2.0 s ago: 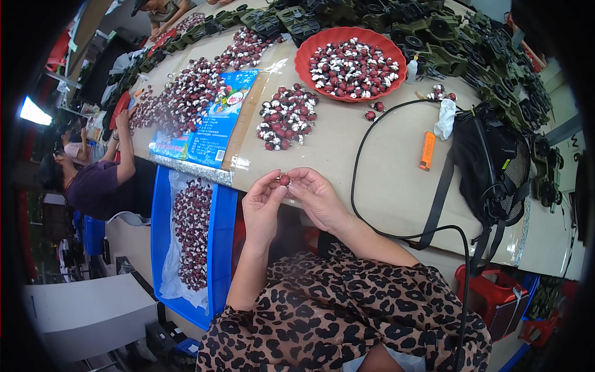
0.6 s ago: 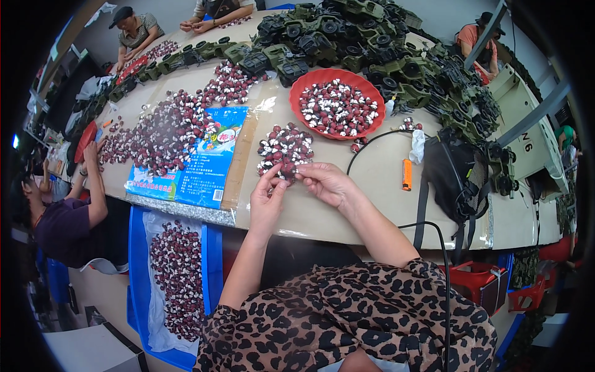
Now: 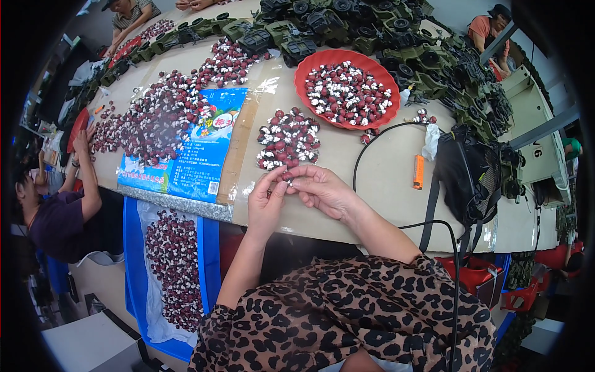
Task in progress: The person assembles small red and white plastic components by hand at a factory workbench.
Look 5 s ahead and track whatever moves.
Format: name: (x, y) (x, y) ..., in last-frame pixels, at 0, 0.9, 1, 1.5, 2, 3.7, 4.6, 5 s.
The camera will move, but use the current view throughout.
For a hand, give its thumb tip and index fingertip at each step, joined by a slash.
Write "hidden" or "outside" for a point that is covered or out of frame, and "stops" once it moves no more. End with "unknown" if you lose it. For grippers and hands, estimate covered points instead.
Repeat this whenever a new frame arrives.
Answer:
small red and white plastic figure: hidden hidden hidden hidden (313, 153) (294, 185) stops
left hand: (286, 185)/(285, 169) (287, 187)/(287, 172) (287, 188)/(287, 172) (288, 189)/(290, 175) (271, 184)/(276, 172) (300, 197)/(292, 183) stops
right hand: (297, 182)/(291, 179) (301, 177)/(290, 176) (301, 177)/(290, 175) (301, 177)/(290, 176) (316, 162)/(322, 154) (301, 188)/(292, 179) stops

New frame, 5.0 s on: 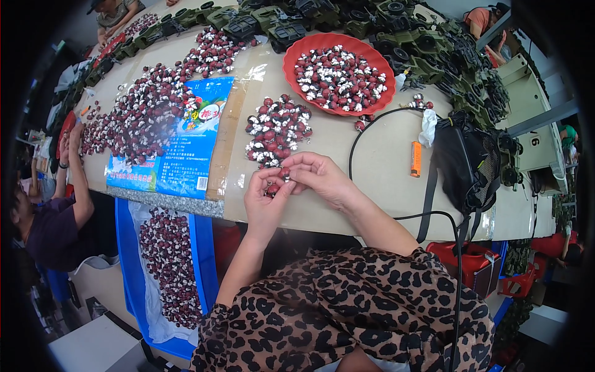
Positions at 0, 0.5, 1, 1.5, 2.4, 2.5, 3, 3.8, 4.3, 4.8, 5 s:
small red and white plastic figure: hidden hidden hidden hidden (300, 144) (305, 146) (286, 166) (286, 171) stops
left hand: (293, 185)/(282, 172) (283, 183)/(279, 172) (282, 183)/(281, 171) (276, 175)/(283, 165) (272, 166)/(277, 166) (279, 169)/(279, 160) (283, 172)/(282, 157) (283, 177)/(285, 162) (288, 181)/(279, 164) (283, 180)/(280, 162) (280, 179)/(283, 163)
right hand: (293, 174)/(285, 167) (292, 182)/(288, 167) (291, 183)/(291, 171) (289, 185)/(291, 173) (304, 151)/(305, 142) (307, 152)/(308, 145) (298, 165)/(294, 162) (295, 173)/(287, 166) (296, 174)/(291, 165) (297, 174)/(295, 167) (295, 175)/(295, 168)

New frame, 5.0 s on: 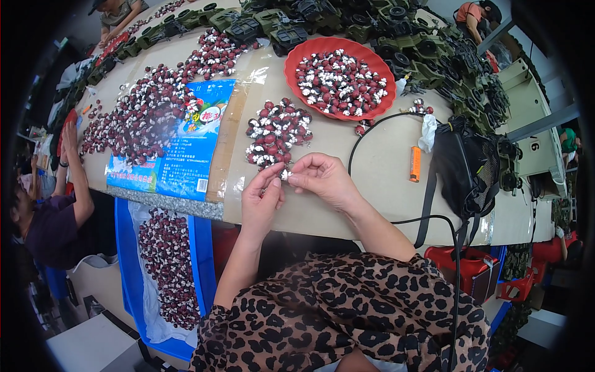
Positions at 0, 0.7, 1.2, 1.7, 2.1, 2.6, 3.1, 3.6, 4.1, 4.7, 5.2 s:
small red and white plastic figure: hidden hidden hidden (305, 149) (278, 164) (284, 168) stops
handful of red and white plastic figures: (265, 192) (266, 193) (267, 194) (273, 195) (265, 179) (263, 177) (265, 182) stops
left hand: (279, 182)/(282, 166) (276, 177)/(283, 167) (265, 177)/(269, 173) (274, 175)/(279, 168) (279, 175)/(276, 163) (275, 173)/(278, 164) (280, 176)/(281, 165) stops
right hand: (294, 179)/(294, 171) (287, 187)/(298, 171) (310, 152)/(314, 140) (303, 159)/(307, 146) (284, 169)/(285, 164) (294, 169)/(284, 163) (293, 174)/(286, 167) (292, 173)/(286, 166) (292, 174)/(286, 167) (294, 175)/(291, 166) (293, 176)/(294, 169)

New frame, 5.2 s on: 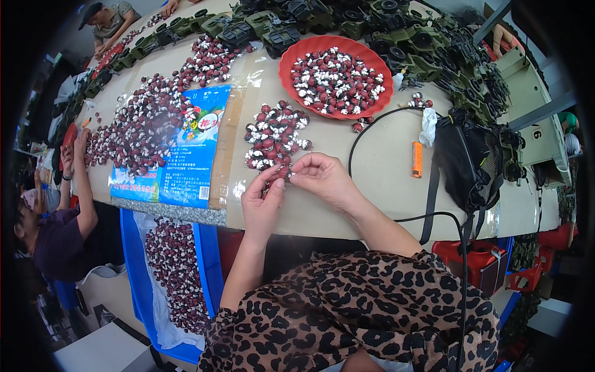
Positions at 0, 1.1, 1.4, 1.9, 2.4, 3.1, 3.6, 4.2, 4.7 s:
handful of red and white plastic figures: (267, 188) (275, 182) (271, 191) (179, 247) hidden hidden hidden hidden hidden
small red and white plastic figure: hidden hidden hidden (305, 145) (313, 133) (321, 146) (301, 155) (295, 159) (295, 165)
left hand: (282, 182)/(280, 167) (279, 180)/(281, 168) (264, 173)/(270, 164) (172, 249)/(169, 238) (164, 258)/(164, 253) (309, 159)/(311, 145) (298, 167)/(295, 151) (290, 167)/(290, 154) (287, 166)/(290, 153)
right hand: (294, 179)/(294, 171) (298, 183)/(301, 175) (307, 167)/(307, 163) (314, 147)/(315, 146) (321, 135)/(320, 126) (322, 150)/(320, 137) (312, 156)/(303, 148) (309, 160)/(303, 156) (301, 171)/(297, 159)

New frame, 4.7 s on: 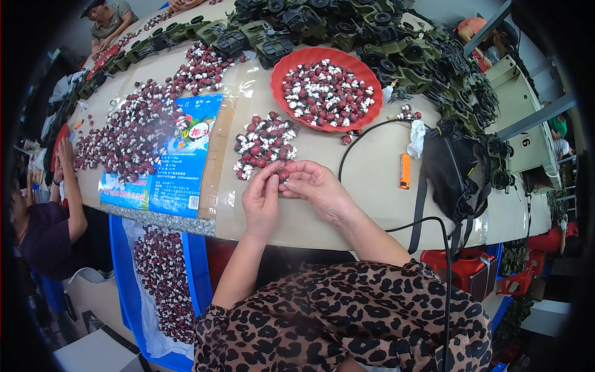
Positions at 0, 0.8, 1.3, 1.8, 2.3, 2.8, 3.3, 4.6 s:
small red and white plastic figure: hidden hidden hidden hidden hidden hidden (283, 159) (285, 177)
right hand: (290, 182)/(285, 171) (289, 184)/(287, 175) (288, 186)/(288, 176) (293, 177)/(292, 169) (294, 175)/(292, 172) (296, 173)/(292, 169) (294, 171)/(289, 152) (297, 174)/(290, 174)

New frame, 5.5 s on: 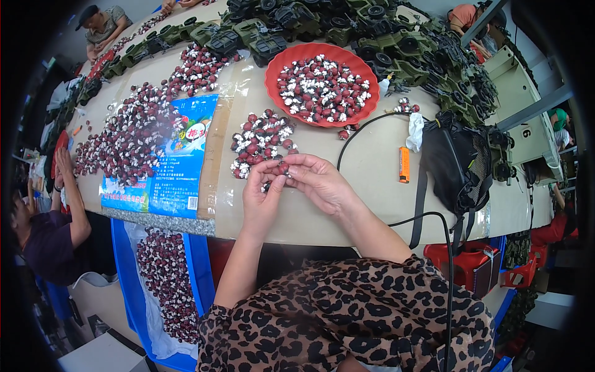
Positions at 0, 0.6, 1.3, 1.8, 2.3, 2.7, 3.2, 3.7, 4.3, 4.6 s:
small red and white plastic figure: (283, 169) (282, 169) (282, 170) (281, 169) (266, 177) hidden hidden hidden hidden hidden
small red and white plastic figure: (293, 152) (293, 152) (293, 152) (293, 152) (295, 156) (286, 165) (285, 170) stops
left hand: (286, 178)/(279, 164) (285, 178)/(280, 163) (282, 178)/(280, 165) (280, 177)/(281, 163) (266, 174)/(266, 173) (279, 176)/(279, 166) (283, 180)/(280, 167) (284, 180)/(280, 168) (282, 180)/(278, 173) (283, 180)/(279, 172)
right hand: (294, 168)/(286, 162) (294, 168)/(287, 161) (294, 169)/(291, 161) (293, 171)/(289, 166) (302, 160)/(301, 147) (293, 172)/(290, 160) (290, 178)/(287, 165) stops

